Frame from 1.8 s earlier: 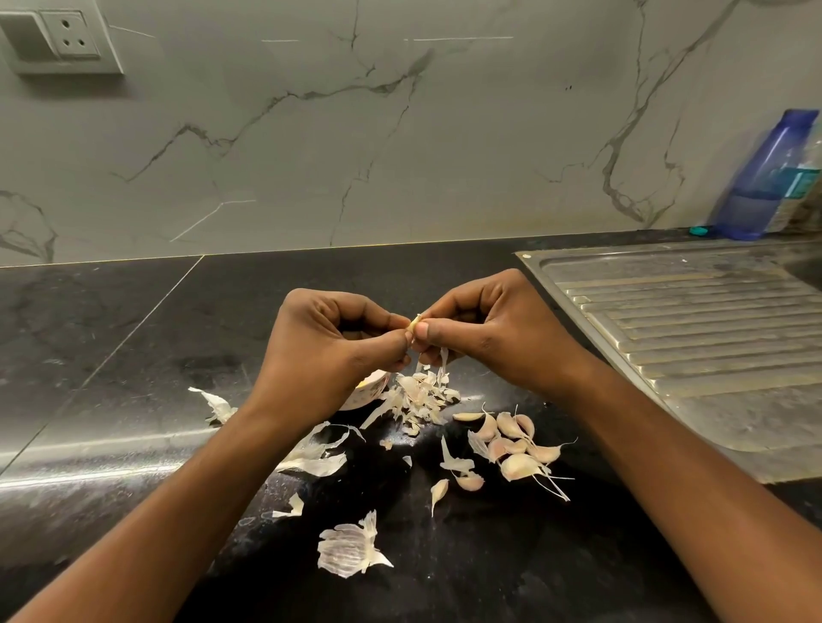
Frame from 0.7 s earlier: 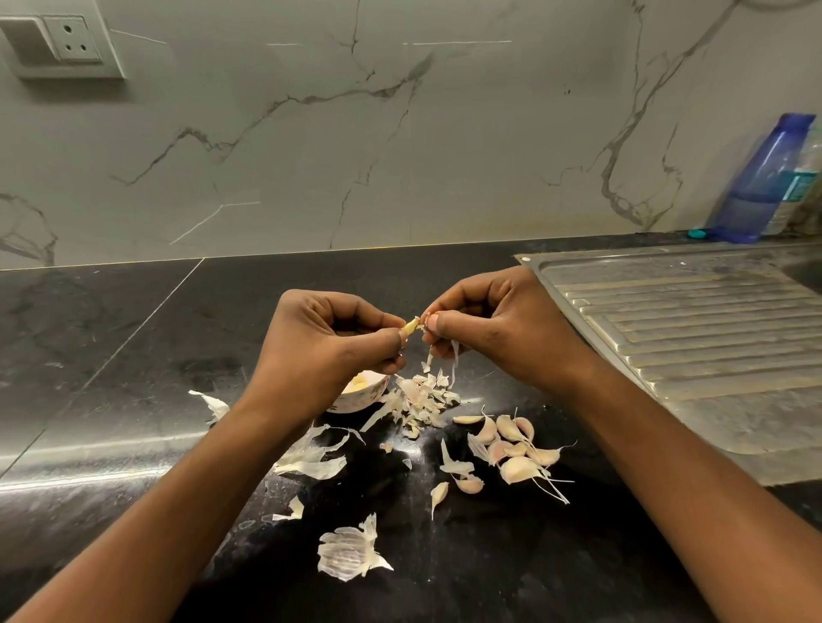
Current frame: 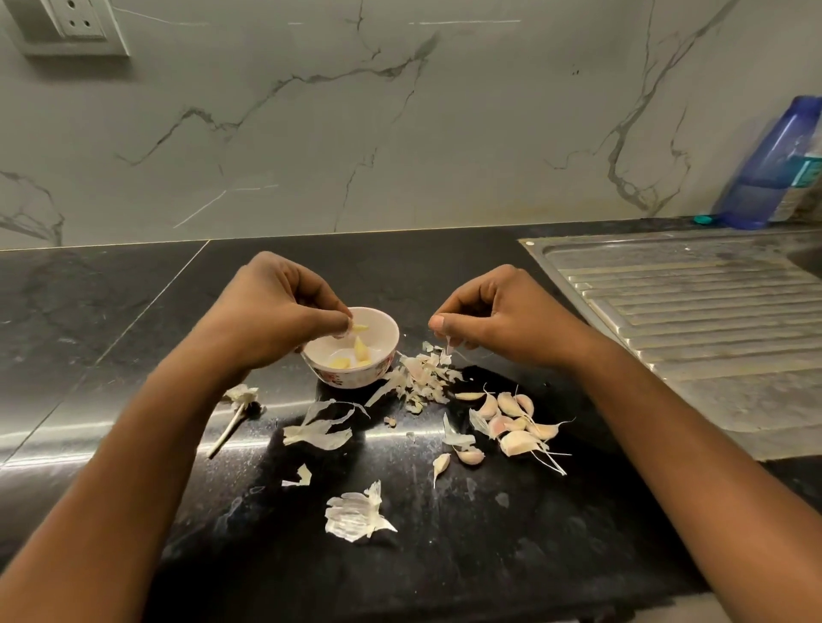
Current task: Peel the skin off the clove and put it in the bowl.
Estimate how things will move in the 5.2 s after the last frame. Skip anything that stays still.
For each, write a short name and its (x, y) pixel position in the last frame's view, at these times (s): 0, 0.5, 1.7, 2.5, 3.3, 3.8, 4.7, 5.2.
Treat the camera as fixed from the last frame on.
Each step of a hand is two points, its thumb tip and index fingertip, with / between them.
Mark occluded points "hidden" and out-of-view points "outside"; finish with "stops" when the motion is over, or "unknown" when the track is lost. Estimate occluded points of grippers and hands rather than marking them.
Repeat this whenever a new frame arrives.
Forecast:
slender garlic clove: (469, 396) (469, 396) (433, 316) (420, 311) (421, 305) (424, 304) (422, 313) (415, 305)
left hand: (345, 322)/(345, 323) (359, 322)/(355, 327) (430, 343)/(424, 334) (408, 324)/(412, 328) (410, 321)/(416, 328) (409, 320)/(416, 327) (413, 328)/(425, 334) (415, 322)/(414, 291)
right hand: (438, 321)/(438, 329) (475, 329)/(467, 349) (451, 312)/(443, 311) (438, 317)/(430, 313) (440, 312)/(433, 313) stops

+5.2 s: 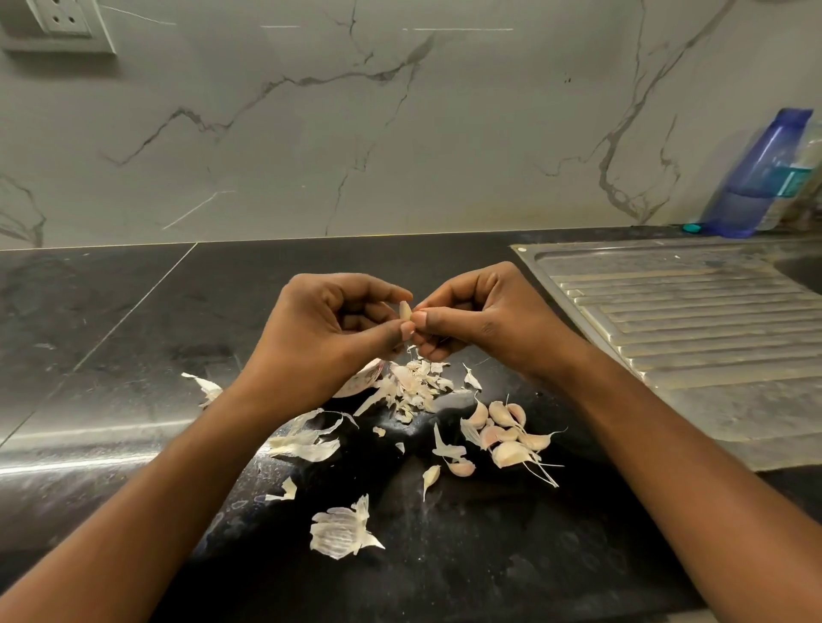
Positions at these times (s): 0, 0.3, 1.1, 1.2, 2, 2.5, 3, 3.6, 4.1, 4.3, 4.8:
left hand: (405, 330)/(405, 298) (403, 332)/(405, 303) (401, 329)/(411, 298) (404, 329)/(410, 296) (394, 322)/(398, 301) (401, 324)/(400, 306) (387, 321)/(392, 305) (393, 326)/(394, 315) (392, 326)/(398, 306) (390, 321)/(398, 301) (401, 321)/(405, 298)
right hand: (425, 319)/(419, 322) (425, 323)/(416, 323) (425, 315)/(419, 316) (424, 313)/(419, 314) (432, 306)/(428, 309) (424, 321)/(416, 313) (434, 303)/(437, 305) (425, 321)/(420, 316) (431, 310)/(422, 311) stops

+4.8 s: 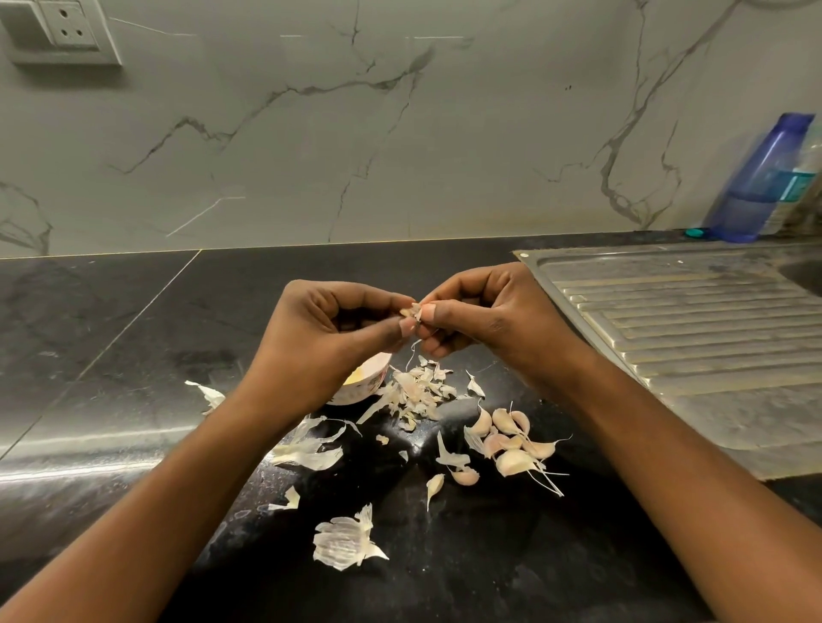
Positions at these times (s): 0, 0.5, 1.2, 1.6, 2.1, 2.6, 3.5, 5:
slender garlic clove: (411, 315) (396, 296) (407, 315) (410, 317) (414, 328) (414, 328) (416, 324) (412, 312)
left hand: (404, 329)/(409, 306) (375, 301)/(383, 293) (390, 315)/(397, 309) (402, 331)/(407, 309) (408, 339)/(414, 320) (402, 335)/(410, 320) (400, 330)/(404, 315) (387, 322)/(408, 310)
right hand: (433, 312)/(427, 312) (457, 288)/(450, 299) (437, 310)/(425, 310) (423, 325)/(419, 321) (423, 332)/(422, 330) (426, 326)/(420, 328) (435, 314)/(430, 317) (436, 313)/(430, 311)

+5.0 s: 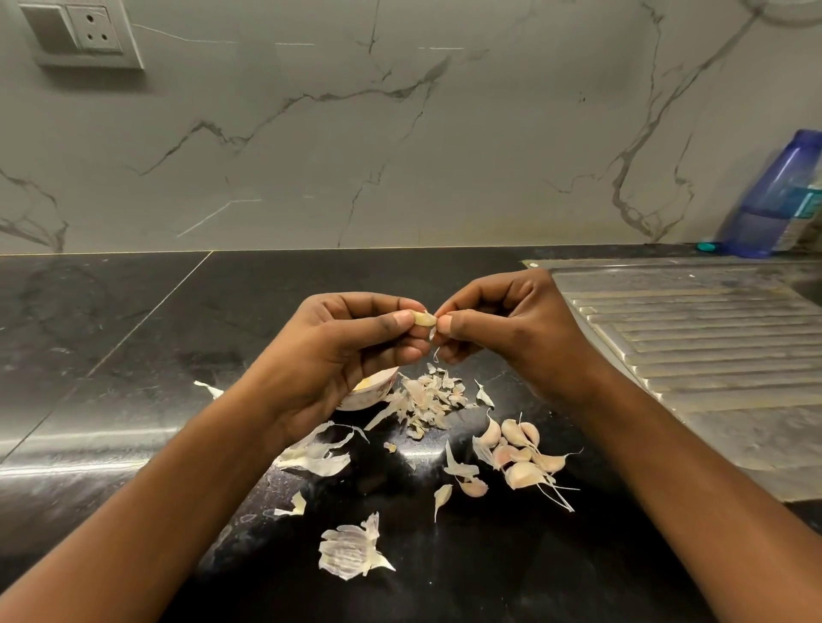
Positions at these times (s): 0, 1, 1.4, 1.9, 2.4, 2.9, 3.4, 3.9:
slender garlic clove: (425, 320) (536, 548) (536, 548) (532, 544) (529, 540) (408, 325) (347, 357) hidden
plump pinkish garlic clove: (491, 434) (491, 434) (491, 434) (491, 434) (491, 434) (491, 434) (472, 411) (438, 342)
left hand: (400, 328)/(421, 317) (476, 426)/(490, 413) (543, 560)/(575, 537) (531, 552)/(539, 544) (515, 527)/(532, 512) (407, 333)/(393, 319) (353, 357)/(351, 342) (426, 364)/(421, 351)
right hand: (448, 321)/(442, 319) (457, 361)/(440, 365) (473, 354)/(463, 383) (458, 363)/(447, 359) (486, 401)/(466, 388) (497, 438)/(479, 427) (471, 408)/(467, 412) (452, 336)/(440, 344)

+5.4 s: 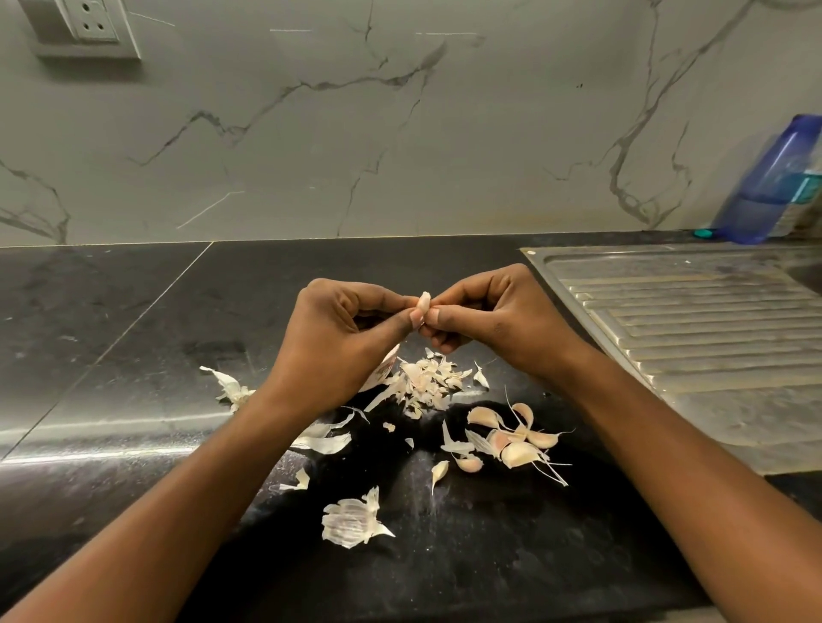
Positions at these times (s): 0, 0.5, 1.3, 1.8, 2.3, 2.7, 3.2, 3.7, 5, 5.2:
left hand: (417, 316)/(422, 300) (418, 324)/(423, 307) (424, 329)/(431, 313) (417, 329)/(425, 313) (418, 326)/(427, 309) (419, 329)/(426, 317) (419, 331)/(427, 317) (406, 315)/(419, 314) (422, 332)/(415, 311) (420, 330)/(418, 311)

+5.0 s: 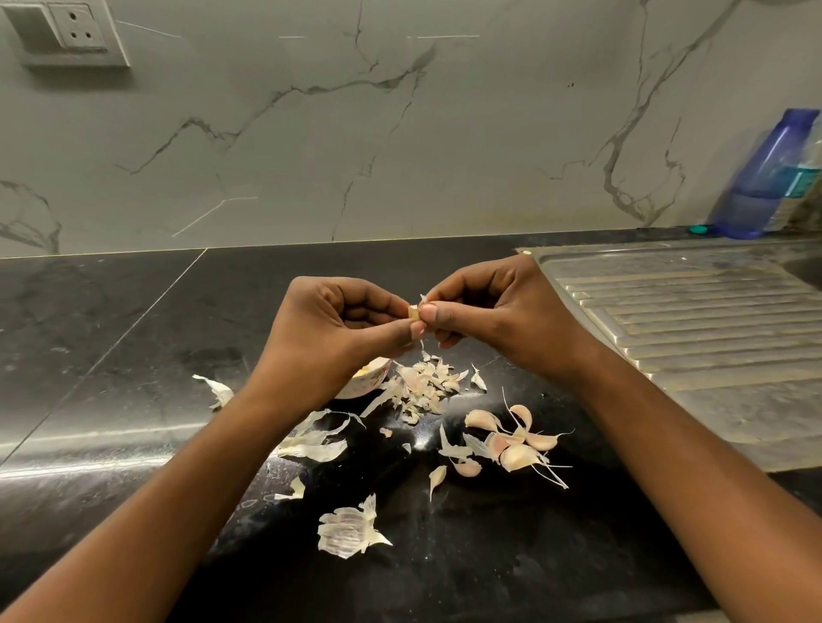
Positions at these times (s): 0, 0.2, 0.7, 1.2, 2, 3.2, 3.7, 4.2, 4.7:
plump pinkish garlic clove: (415, 313) (414, 318) (412, 309) (419, 330) (418, 326) (420, 315) (423, 319) (399, 283) (406, 299)
left hand: (417, 335)/(409, 314) (415, 333)/(412, 314) (408, 324)/(410, 305) (418, 342)/(416, 325) (416, 339)/(415, 322) (415, 332)/(418, 305) (416, 332)/(427, 306) (391, 301)/(399, 277) (398, 310)/(403, 285)
right hand: (434, 311)/(426, 307) (437, 305)/(431, 302) (448, 317)/(440, 308) (432, 332)/(428, 328) (436, 324)/(431, 317) (442, 318)/(435, 311) (439, 316)/(438, 316) (453, 302)/(449, 307) (452, 345)/(444, 344)

